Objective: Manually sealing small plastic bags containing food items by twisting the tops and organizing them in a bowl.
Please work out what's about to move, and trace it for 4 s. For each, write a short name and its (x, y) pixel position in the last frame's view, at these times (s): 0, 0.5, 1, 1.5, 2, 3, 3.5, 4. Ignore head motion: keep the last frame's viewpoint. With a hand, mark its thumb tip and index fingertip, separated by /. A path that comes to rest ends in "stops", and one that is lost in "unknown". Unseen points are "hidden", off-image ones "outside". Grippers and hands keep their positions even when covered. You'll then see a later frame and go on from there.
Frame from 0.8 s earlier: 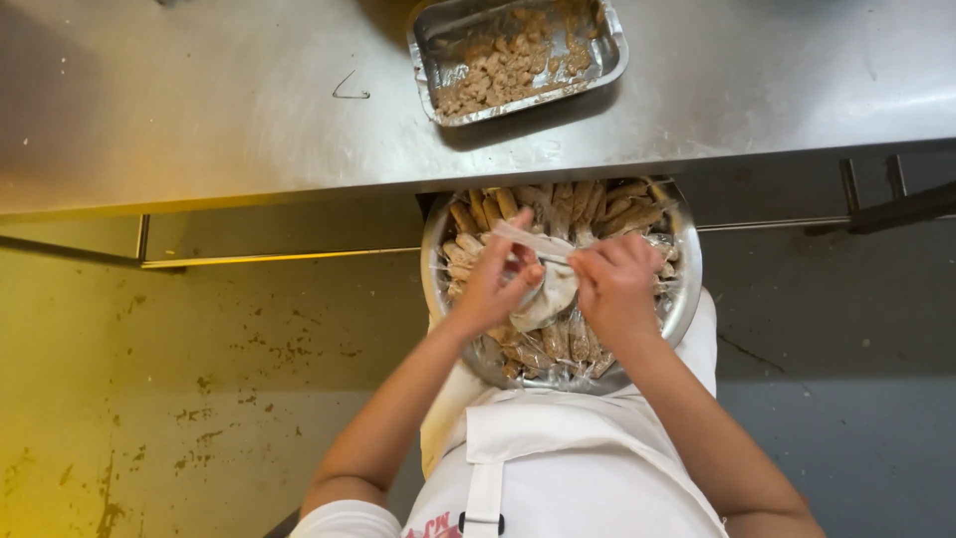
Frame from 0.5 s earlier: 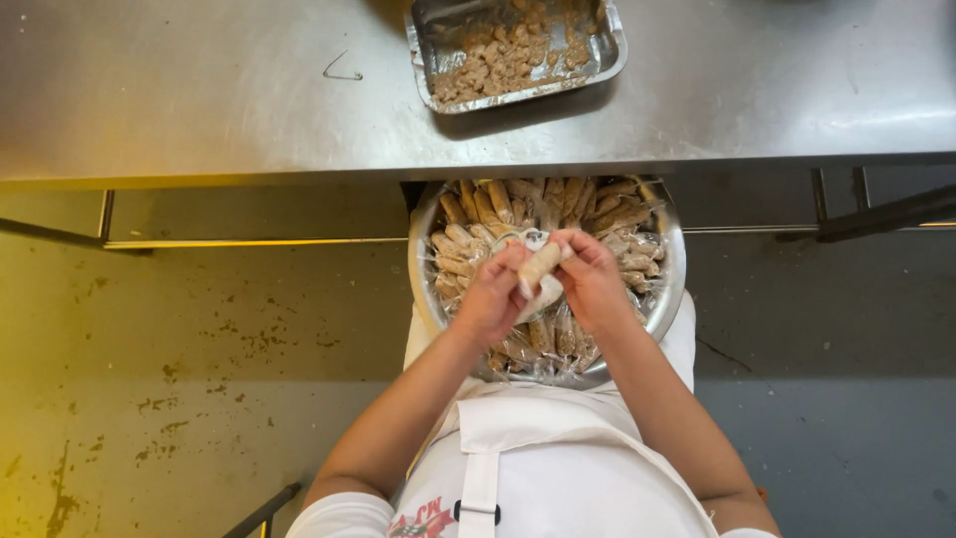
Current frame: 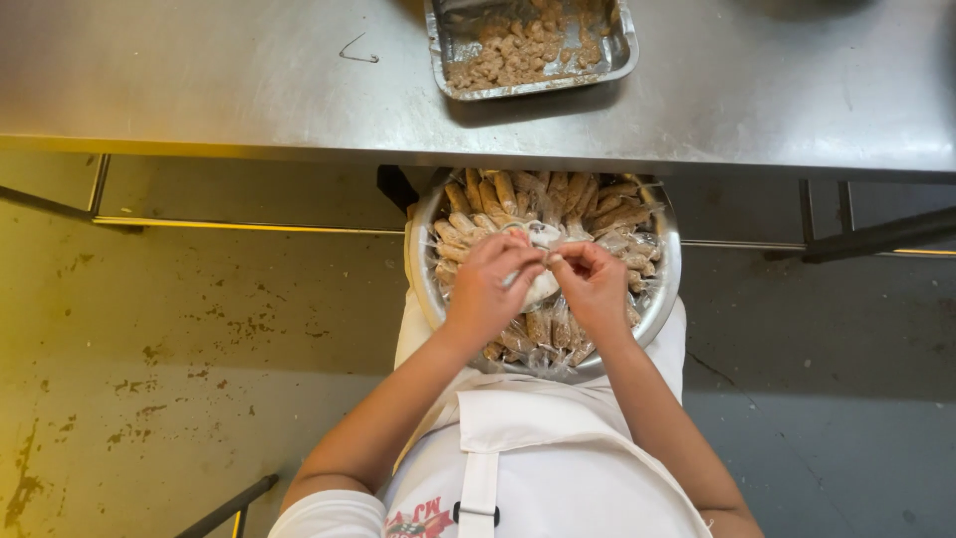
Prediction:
small plastic-wrapped food roll: (544, 266) (514, 320) (524, 316) (585, 316) hidden hidden hidden hidden
bunch of white plastic wrappers: (539, 284) (539, 284) (539, 284) (546, 271) (527, 298) (501, 266) stops
left hand: (542, 267)/(543, 256) (497, 315)/(499, 313) (505, 311)/(507, 307) (543, 283)/(538, 281) (534, 267)/(543, 269) (520, 294)/(519, 276) stops
right hand: (550, 259)/(550, 253) (513, 307)/(523, 305) (521, 305)/(520, 292) (596, 288)/(583, 288) (547, 285)/(535, 283) (523, 267)/(511, 240) stops

